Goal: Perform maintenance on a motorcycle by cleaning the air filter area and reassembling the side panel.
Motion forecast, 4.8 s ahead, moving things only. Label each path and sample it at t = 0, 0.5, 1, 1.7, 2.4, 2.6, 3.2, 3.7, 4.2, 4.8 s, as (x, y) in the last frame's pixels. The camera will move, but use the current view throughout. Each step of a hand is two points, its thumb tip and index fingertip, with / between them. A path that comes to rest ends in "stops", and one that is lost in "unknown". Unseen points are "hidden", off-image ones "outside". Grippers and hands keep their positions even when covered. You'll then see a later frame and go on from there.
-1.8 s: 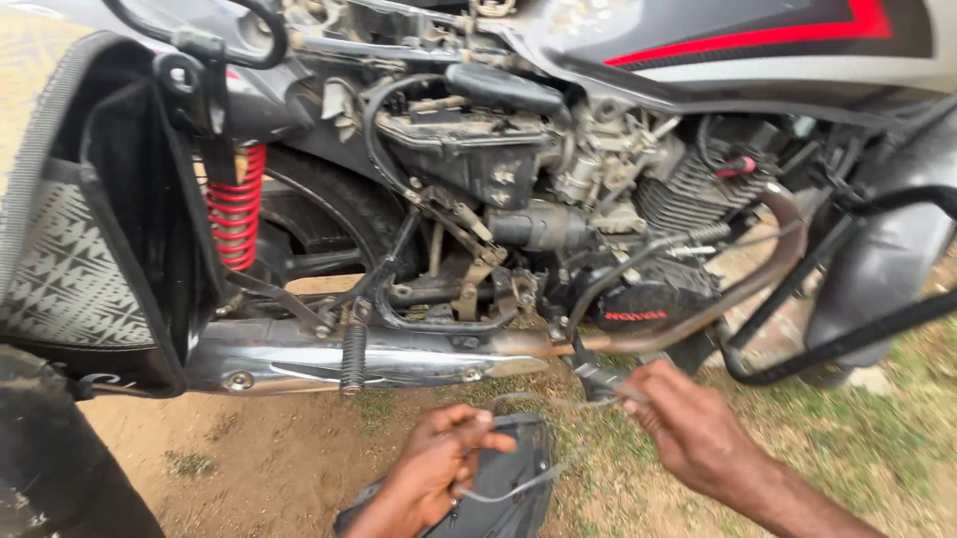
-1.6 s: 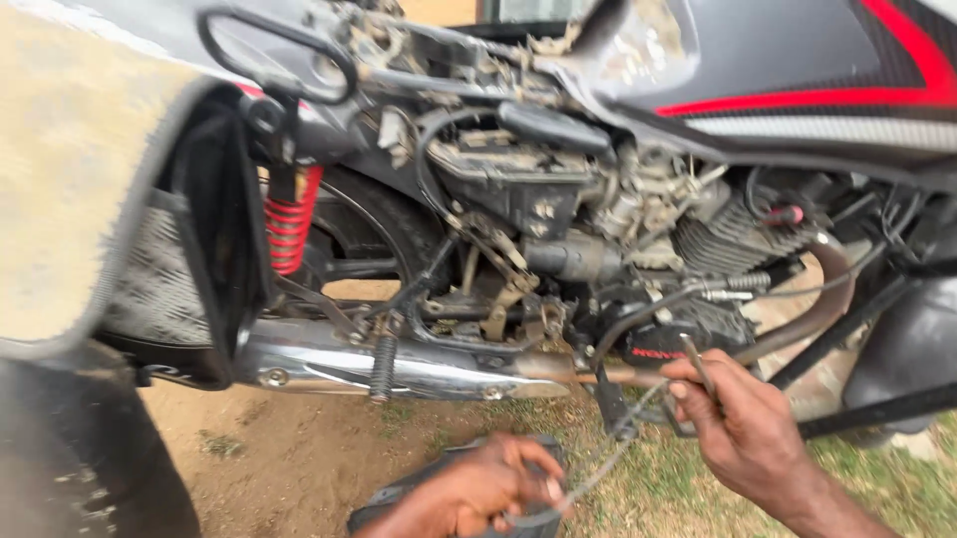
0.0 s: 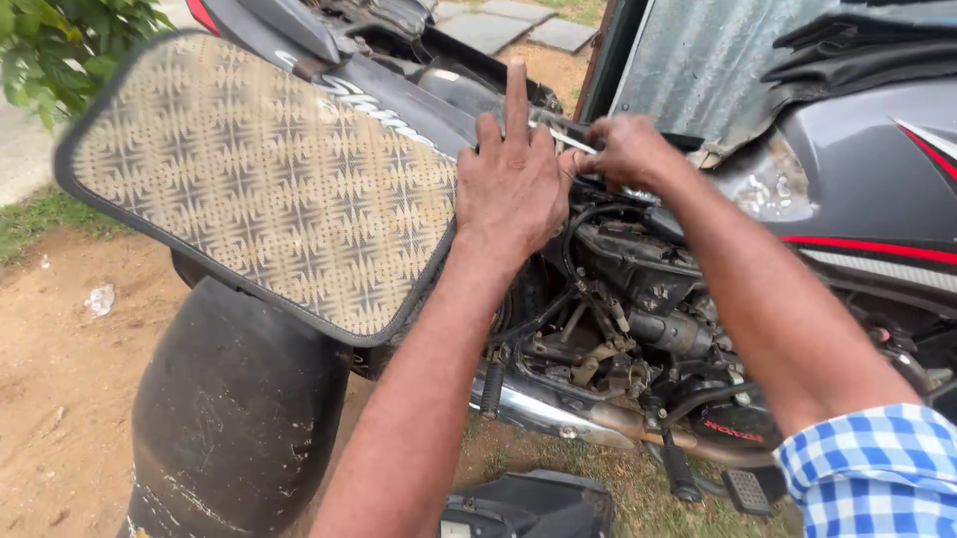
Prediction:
green-handled screwdriver: (586, 148) (816, 220) (618, 142) (606, 124) (576, 338) (567, 403) outside outside outside outside
grey motorcycle side panel with red stripes: (526, 511) (526, 511) (526, 511) (526, 511) (526, 511) (526, 511) (526, 511) (526, 511) outside outside
thin black rubber gasket loop: hidden hidden hidden (589, 161) (660, 121) (572, 297) outside outside outside outside
left hand: (572, 157)/(530, 145) (567, 198)/(531, 192) (572, 154)/(535, 166) (557, 172)/(519, 176) (551, 157)/(509, 169) unknown
right hand: (575, 165)/(587, 147) (804, 237)/(834, 242) (634, 157)/(623, 140) (597, 149)/(592, 140) (709, 82)/(710, 86) unknown

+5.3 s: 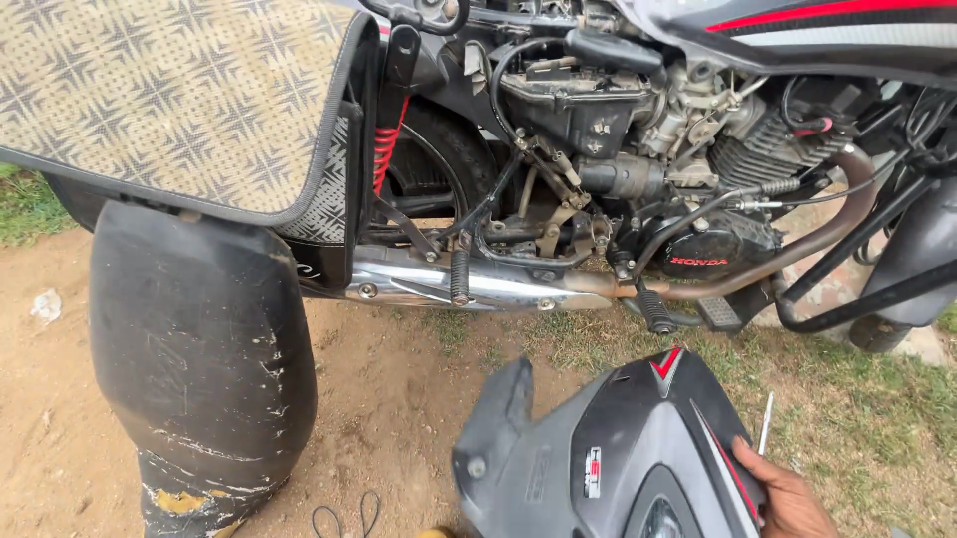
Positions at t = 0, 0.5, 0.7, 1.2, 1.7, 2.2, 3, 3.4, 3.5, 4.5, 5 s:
green-handled screwdriver: (764, 441) (942, 378) (926, 210) (872, 242) (829, 268) (793, 290) (705, 198) (713, 191) (709, 193) (719, 271) (727, 261)
grey motorcycle side panel with red stripes: (628, 463) (740, 427) (776, 395) (733, 380) (909, 313) (638, 221) (585, 109) (580, 107) (589, 113) (590, 151) (616, 193)
right hand: (742, 436)/(718, 439) (871, 421)/(834, 406) (895, 273)/(863, 285) unknown

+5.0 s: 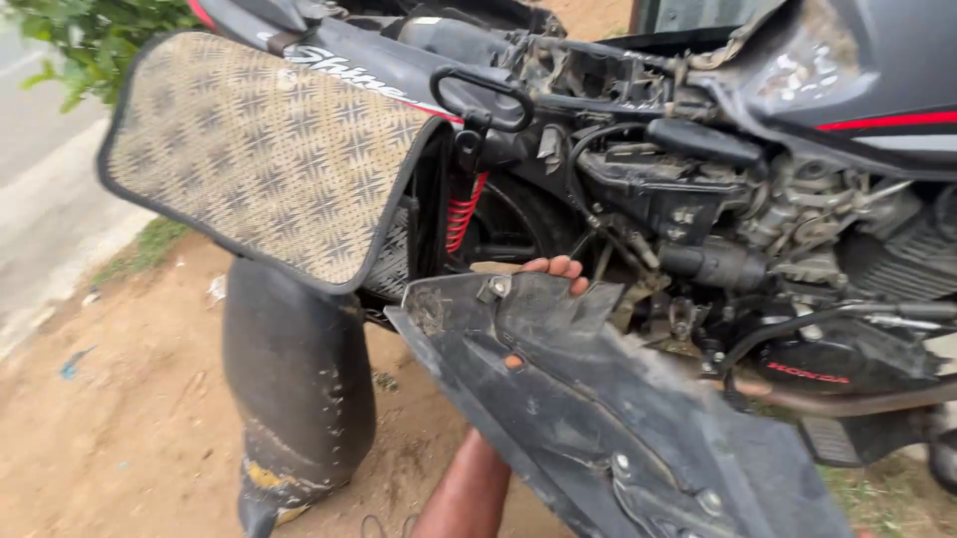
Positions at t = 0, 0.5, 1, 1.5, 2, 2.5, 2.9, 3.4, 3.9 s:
green-handled screwdriver: (836, 421) (848, 413) (862, 405) (857, 330) (829, 332) (871, 327) (883, 314) (891, 309) (884, 296)
grey motorcycle side panel with red stripes: (613, 418) (681, 408) (714, 275) (708, 239) (688, 248) (694, 244) (696, 248) (715, 237) (695, 270)
left hand: (533, 335)/(547, 246) (519, 268)/(563, 245) (548, 200)/(555, 199) (530, 188)/(535, 191) (551, 194)/(552, 197) (546, 204)/(558, 196) (543, 216)/(561, 217) (564, 205)/(579, 204) (541, 229)/(552, 238)

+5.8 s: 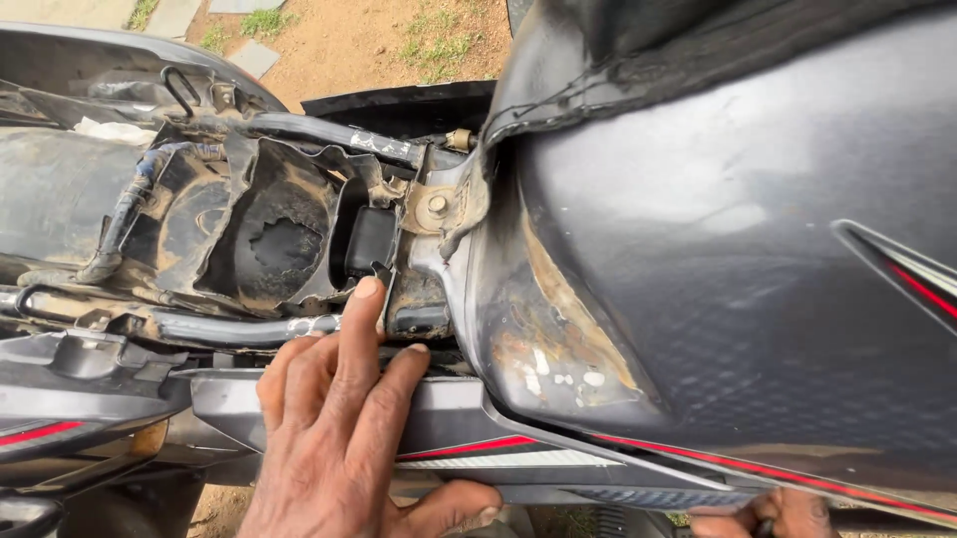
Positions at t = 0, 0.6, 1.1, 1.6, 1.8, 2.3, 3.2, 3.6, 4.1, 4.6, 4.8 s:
green-handled screwdriver: hidden outside (622, 520) (599, 516) outside outside outside outside outside outside outside
grey motorcycle side panel with red stripes: (471, 441) (491, 427) (490, 414) (479, 430) (512, 466) stops
left hand: (491, 493)/(405, 351) (510, 511)/(426, 387) (507, 490)/(416, 380) (470, 497)/(373, 402) outside outside outside (516, 503)/(534, 488) (504, 485)/(520, 493) (529, 491)/(559, 495) (514, 489)/(557, 475)

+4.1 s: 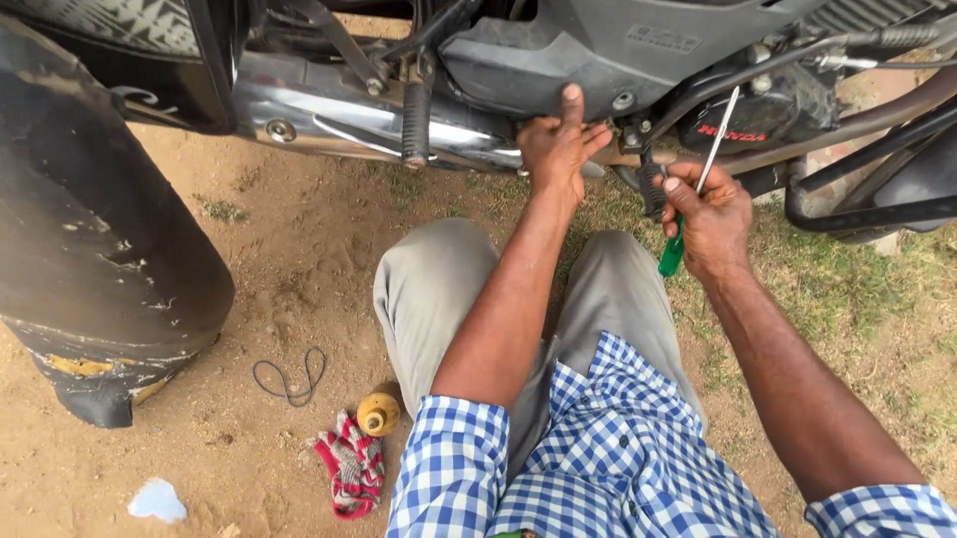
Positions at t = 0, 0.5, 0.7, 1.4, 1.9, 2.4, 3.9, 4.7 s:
green-handled screwdriver: (698, 185) (670, 193) (671, 171) (694, 163) (646, 98) stops
small metal screw: (662, 172) (644, 158) (636, 151) (657, 145) (613, 90) (619, 86) (626, 87) (628, 94)
left hand: (570, 89)/(573, 120) (582, 119)/(598, 145) (578, 99)/(609, 108) (596, 96)/(617, 107) (589, 84)/(601, 98) (593, 89)/(609, 100) (607, 90)/(614, 123) (617, 103)/(615, 112)
right hand: (667, 184)/(669, 171) (639, 185)/(640, 173) (643, 168)/(643, 154) (661, 162)/(664, 149) (617, 102)/(621, 96) (622, 92)/(632, 93) (629, 93)/(634, 107) (634, 98)/(641, 108)

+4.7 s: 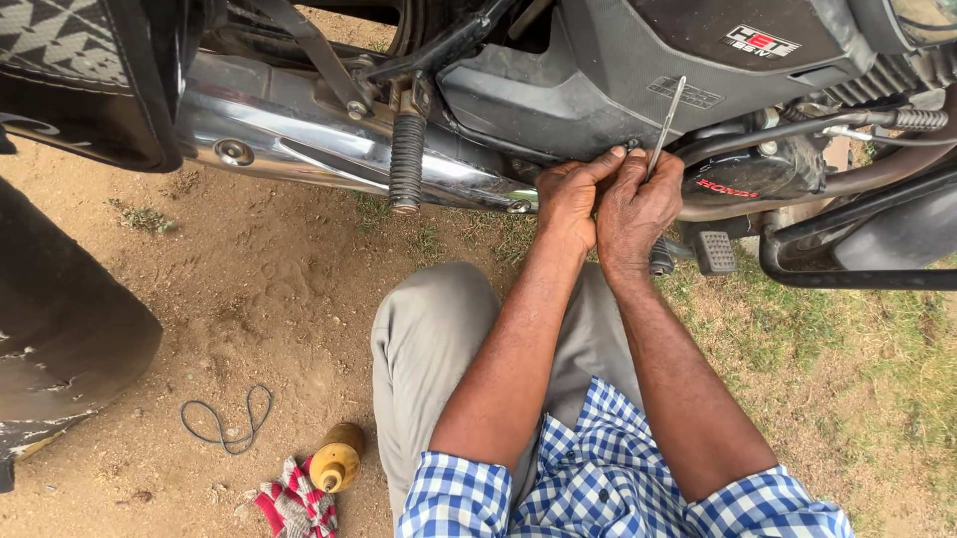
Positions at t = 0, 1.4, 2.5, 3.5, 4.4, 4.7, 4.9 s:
green-handled screwdriver: (656, 157) (627, 257) (630, 253) (613, 255) (587, 233) (594, 230) (598, 233)
small metal screw: (632, 145) (624, 139) (626, 136) (606, 139) (578, 120) stops
left hand: (616, 151)/(614, 161) (610, 146)/(608, 151) (632, 192)/(639, 198) (625, 202)/(617, 205) (601, 177)/(588, 187) (560, 128)/(571, 138) (559, 124)/(573, 130)
right hand: (639, 151)/(644, 161) (631, 231)/(608, 222) (658, 281)/(612, 278) (638, 284)/(609, 289) (599, 265)/(583, 271) (621, 247)/(588, 260) (610, 248)/(592, 264)

